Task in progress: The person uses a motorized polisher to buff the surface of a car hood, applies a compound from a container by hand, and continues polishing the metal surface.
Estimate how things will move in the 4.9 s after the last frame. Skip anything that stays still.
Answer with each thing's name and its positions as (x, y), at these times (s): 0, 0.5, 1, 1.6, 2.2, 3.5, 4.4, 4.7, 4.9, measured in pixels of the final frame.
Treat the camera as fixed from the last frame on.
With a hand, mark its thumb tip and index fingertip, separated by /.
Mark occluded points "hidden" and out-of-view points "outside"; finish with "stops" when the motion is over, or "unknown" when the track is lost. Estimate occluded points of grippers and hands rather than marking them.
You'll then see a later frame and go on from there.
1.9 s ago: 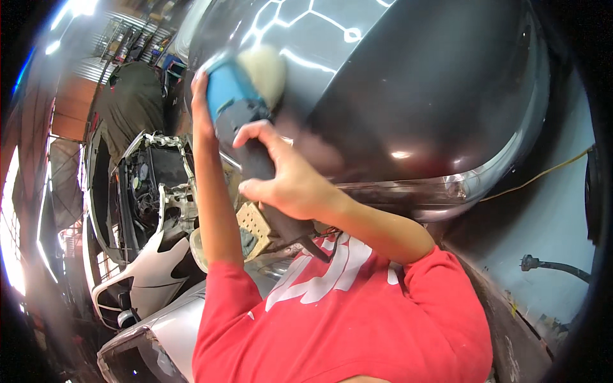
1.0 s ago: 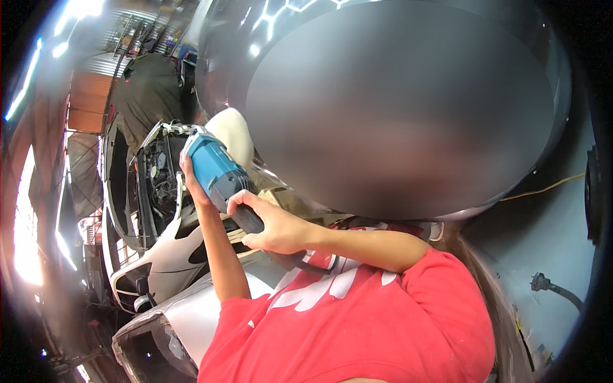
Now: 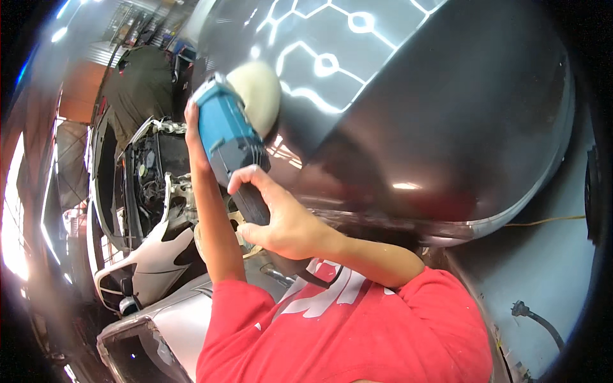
teal and black Makita polisher with wool pad: (235, 144) (232, 132) (286, 45) (218, 163) outside (331, 36) (231, 110) outside outside
left hand: (193, 104)/(210, 92) (195, 104)/(210, 91) (248, 2)/outside (185, 144)/(193, 132) outside outside (197, 84)/(214, 69) outside outside
right hand: (245, 228)/(235, 191) (241, 202)/(228, 166) (266, 125)/(271, 74) (229, 215)/(214, 185) (294, 40)/outside (322, 123)/(337, 53) (238, 176)/(228, 140) (310, 51)/(320, 11) (321, 45)/(333, 5)

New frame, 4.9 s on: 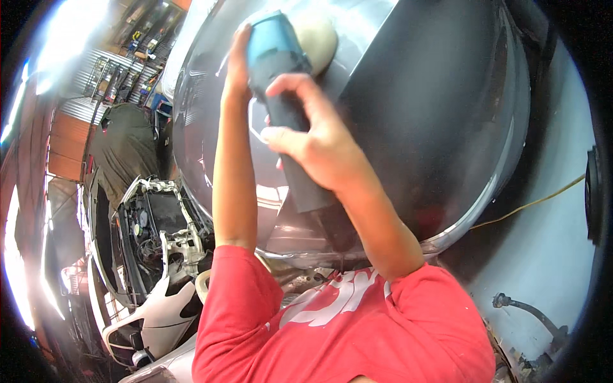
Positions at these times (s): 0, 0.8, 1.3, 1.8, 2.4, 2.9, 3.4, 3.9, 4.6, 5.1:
teal and black Makita polisher with wool pad: (280, 67) (211, 157) (228, 100) (235, 284) (299, 335) (335, 324) (337, 316) (323, 321) (294, 324) (278, 322)
left hand: (240, 29)/(268, 29) (175, 141)/(192, 130) (196, 70)/(219, 70) (188, 267)/(200, 241) (265, 339)/(260, 324) (311, 317)/(299, 316) (310, 309)/(304, 305) (297, 321)/(307, 308) (270, 330)/(280, 308) (252, 326)/(264, 303)
right hand: (266, 134)/(271, 96) (219, 208)/(209, 183) (223, 146)/(220, 117) (323, 159)/(282, 110) outside outside outside (243, 74)/(240, 58) (257, 167)/(235, 159) (276, 61)/(271, 43)

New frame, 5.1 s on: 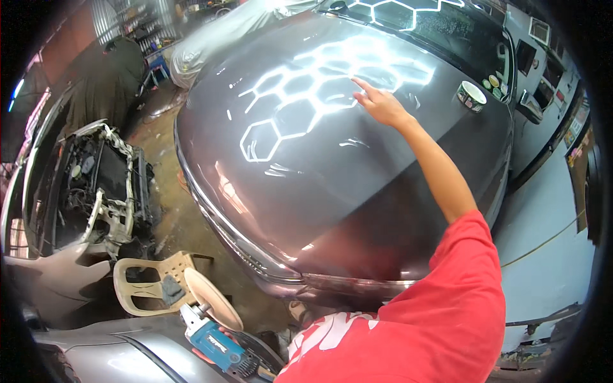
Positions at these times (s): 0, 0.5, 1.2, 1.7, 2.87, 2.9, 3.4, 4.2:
teal and black Makita polisher with wool pad: (222, 349) (220, 359) outside outside (249, 375) (249, 373) (239, 369) outside
left hand: (190, 346)/(208, 323) (186, 361)/(204, 332) outside/(224, 360) outside/(209, 357) outside/(215, 356) outside/(216, 356) (198, 381)/(208, 348) outside/(117, 355)
right hand: (358, 98)/(358, 81) (325, 103)/(321, 89) (458, 98)/(459, 70) (450, 74)/(450, 61) (298, 61)/(315, 50) (290, 66)/(306, 52) (249, 175)/(231, 154) (358, 169)/(355, 136)

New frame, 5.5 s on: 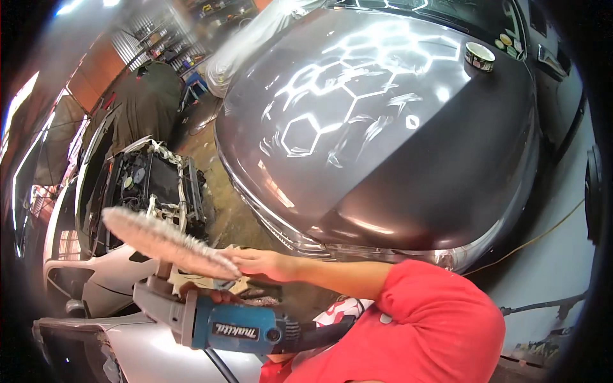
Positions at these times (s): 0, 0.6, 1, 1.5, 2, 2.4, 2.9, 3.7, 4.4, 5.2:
teal and black Makita polisher with wool pad: (238, 327) (261, 314) (248, 331) (266, 334) (275, 293) (320, 185) (318, 191) (334, 188) (262, 250) (379, 141)
left hand: (177, 323)/(175, 288) (201, 307)/(207, 271) (212, 314)/(218, 277) (215, 302)/(224, 262) (196, 285)/(207, 240) (276, 121)/(295, 115) (290, 126)/(310, 132) (325, 117)/(329, 127) (228, 201)/(245, 198) (374, 78)/(374, 88)
right hand: (194, 237)/(168, 234) (193, 210)/(189, 211) (213, 311)/(179, 264) (187, 244)/(166, 231) (316, 293)/(303, 275) (324, 257)/(359, 186) (318, 245)/(347, 195) (323, 245)/(359, 197) (272, 299)/(296, 246) (374, 184)/(398, 153)

